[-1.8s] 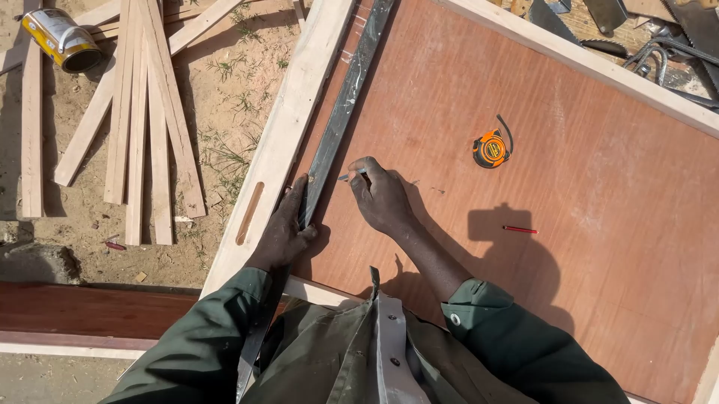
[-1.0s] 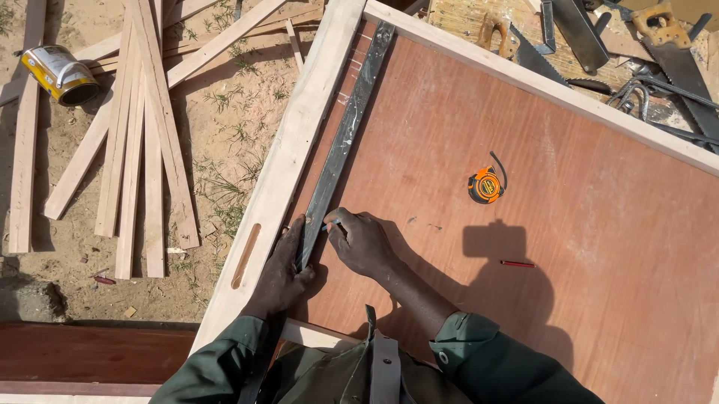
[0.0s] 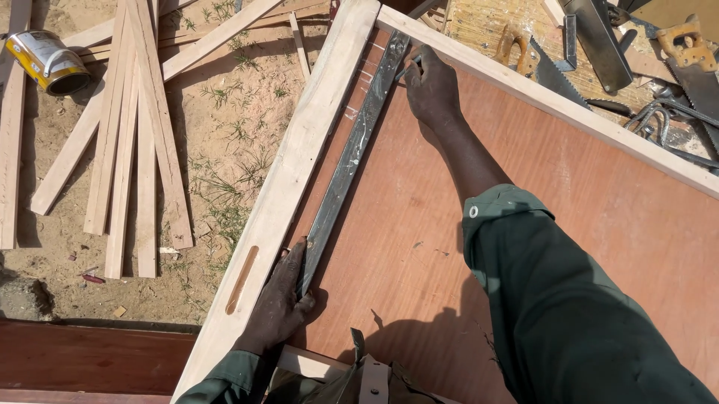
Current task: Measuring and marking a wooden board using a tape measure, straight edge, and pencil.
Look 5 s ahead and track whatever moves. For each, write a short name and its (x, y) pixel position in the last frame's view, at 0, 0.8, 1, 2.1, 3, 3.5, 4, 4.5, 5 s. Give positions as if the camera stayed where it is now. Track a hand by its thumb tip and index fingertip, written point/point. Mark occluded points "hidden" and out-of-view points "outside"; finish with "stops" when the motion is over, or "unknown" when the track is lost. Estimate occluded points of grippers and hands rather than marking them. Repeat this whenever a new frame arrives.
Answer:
long metal straight edge: (356, 149) (352, 165) (356, 177) (488, 358) (490, 333) (497, 332) stops
blue pencil: (407, 71) (383, 247) (438, 277) (510, 356) (520, 344) (518, 341) stops
left hand: (303, 296)/(302, 240) (314, 297)/(303, 250) (312, 315)/(297, 286) (308, 286)/(318, 260) (318, 274)/(324, 247) (323, 269)/(324, 244) (322, 270)/(327, 245) (323, 269)/(330, 244) (329, 272)/(327, 240)
right hand: (412, 64)/(406, 65) (369, 248)/(370, 261) (420, 268)/(417, 263) (500, 372)/(510, 350) (511, 356)/(522, 334) (508, 350)/(520, 330) stops

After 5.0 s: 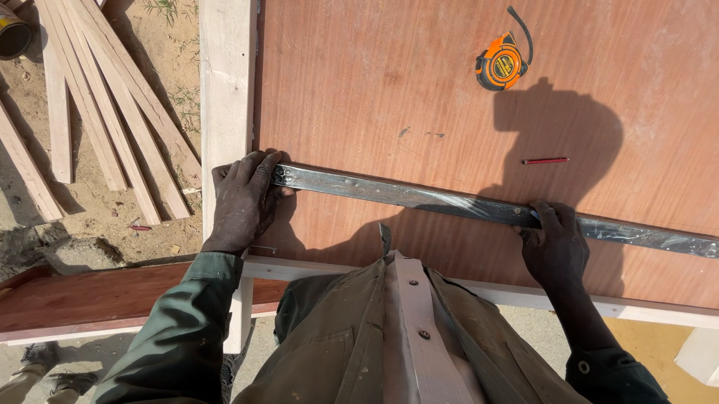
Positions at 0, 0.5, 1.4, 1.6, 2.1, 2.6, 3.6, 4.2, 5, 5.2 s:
long metal straight edge: (497, 211) (495, 210) (471, 207) (470, 208) (474, 208) (505, 214) outside outside outside outside
blue pencil: (534, 214) (522, 201) (307, 158) (305, 159) (448, 181) (533, 219) outside outside stops
left hand: (293, 188)/(280, 153) (281, 181)/(281, 154) (290, 185)/(276, 154) (290, 184)/(276, 153) (288, 182)/(275, 151) (280, 186)/(276, 155) outside outside outside outside
right hand: (518, 227)/(535, 203) (512, 205)/(515, 208) (305, 152)/(302, 155) (302, 153)/(299, 156) (434, 187)/(441, 183) (531, 232)/(535, 212) outside outside outside outside

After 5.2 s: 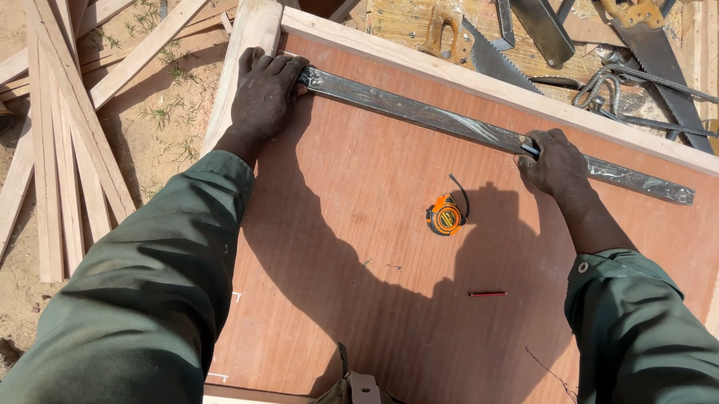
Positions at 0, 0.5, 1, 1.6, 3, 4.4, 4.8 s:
long metal straight edge: (494, 136) (498, 138) (498, 139) (493, 137) (501, 139) (532, 167) (532, 167)
blue pencil: (530, 149) (529, 151) (528, 151) (513, 116) (427, 210) outside outside
orange and black tape measure: (445, 217) (445, 217) (445, 217) (445, 217) (444, 210) outside outside
left hand: (304, 85)/(307, 67) (302, 84)/(305, 65) (303, 84)/(305, 63) (301, 83)/(303, 63) (302, 86)/(301, 56) outside (358, 400)/(366, 384)
right hand: (521, 158)/(529, 139) (518, 158)/(527, 145) (519, 158)/(526, 144) (506, 112)/(493, 114) (406, 214)/(429, 187) outside outside

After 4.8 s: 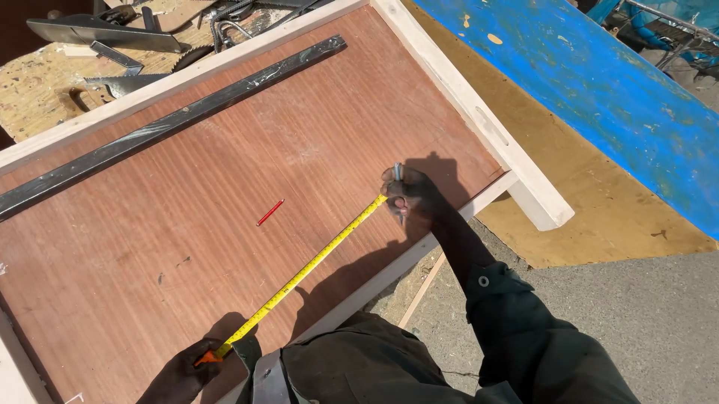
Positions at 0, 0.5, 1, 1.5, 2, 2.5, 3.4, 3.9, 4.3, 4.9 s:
blue pencil: (398, 174) hidden hidden hidden (375, 172) (371, 172) (343, 177) (309, 215) (310, 220) (303, 219)
orange and black tape measure: (207, 360) (156, 371) (167, 329) (142, 330) (156, 326) outside outside outside stops
left hand: (217, 366)/(227, 350) (171, 369)/(171, 375) (179, 322)/(188, 331) (153, 324)/(160, 335) (165, 316)/(174, 314) outside outside outside outside outside
right hand: (385, 187)/(383, 183) (410, 164)/(410, 167) (384, 166)/(383, 175) (377, 165)/(372, 169) (371, 178)/(372, 174) (369, 176)/(373, 181) (338, 182)/(330, 194) (304, 220)/(300, 223) (296, 225)/(295, 228) (293, 223)/(291, 229)

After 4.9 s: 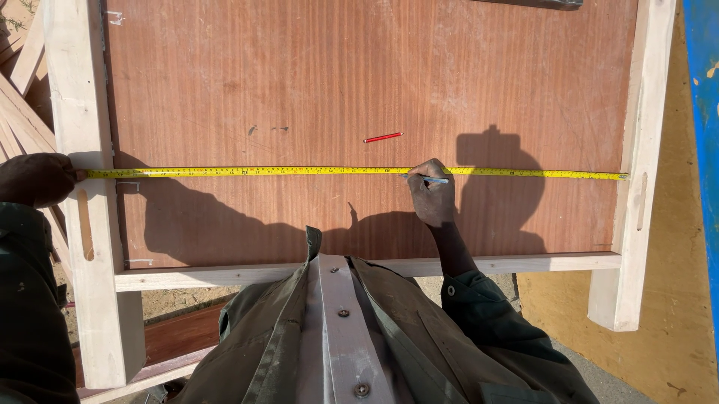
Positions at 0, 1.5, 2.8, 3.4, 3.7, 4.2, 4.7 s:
blue pencil: (427, 178) (358, 222) (486, 184) (401, 167) (443, 172) (453, 187) (558, 185)
orange and black tape measure: (56, 177) (190, 214) (168, 205) (215, 220) (250, 215) (265, 201) (269, 182)
short red pencil: (383, 137) (395, 211) (401, 251) stops
left hand: (84, 174)/(73, 175) (216, 205)/(218, 214) (190, 185)/(199, 188) (237, 201)/(232, 214) (276, 197)/(264, 217) (288, 197)/(286, 199) (280, 178)/(291, 167)
right hand: (414, 175)/(409, 180) (335, 252)/(334, 228) (494, 200)/(502, 189) (394, 171)/(387, 168) (419, 178)/(418, 175) (435, 192)/(433, 186) (535, 180)/(535, 190)

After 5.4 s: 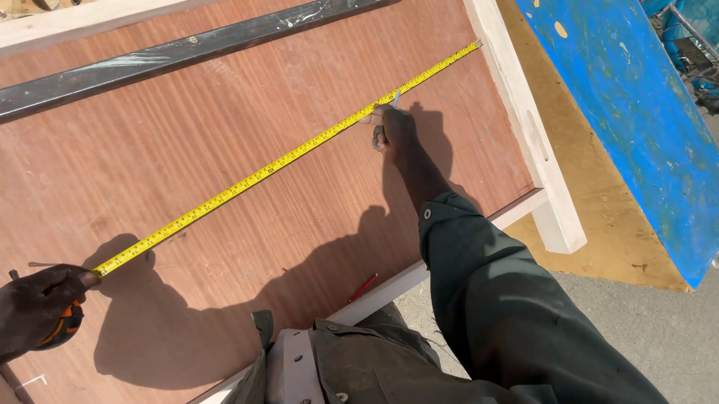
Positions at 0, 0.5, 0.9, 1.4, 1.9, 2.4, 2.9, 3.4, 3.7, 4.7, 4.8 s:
blue pencil: (395, 101) (377, 43) (358, 44) (274, 48) (266, 58) (289, 53) (256, 66) (248, 66) (266, 47) (259, 59) (260, 59)
orange and black tape measure: (62, 314) (88, 174) (77, 138) (82, 145) (81, 148) (105, 148) (181, 132) (211, 119) (172, 112) (189, 121) (188, 121)
left hand: (88, 275)/(97, 286) (108, 146)/(108, 154) (101, 115)/(106, 121) (99, 114)/(106, 117) (101, 113)/(109, 112) (131, 118)/(137, 126) (205, 96)/(207, 114) (244, 80)/(243, 101) (186, 85)/(190, 94) (209, 90)/(189, 93) (208, 91)/(188, 94)
right hand: (382, 114)/(369, 108) (363, 57)/(353, 56) (347, 47)/(351, 50) (260, 61)/(259, 58) (253, 67)/(251, 70) (278, 60)/(266, 67) (241, 78)/(231, 64) (238, 90)/(242, 88) (270, 66)/(267, 67) (260, 63)/(267, 67) (261, 64)/(267, 68)

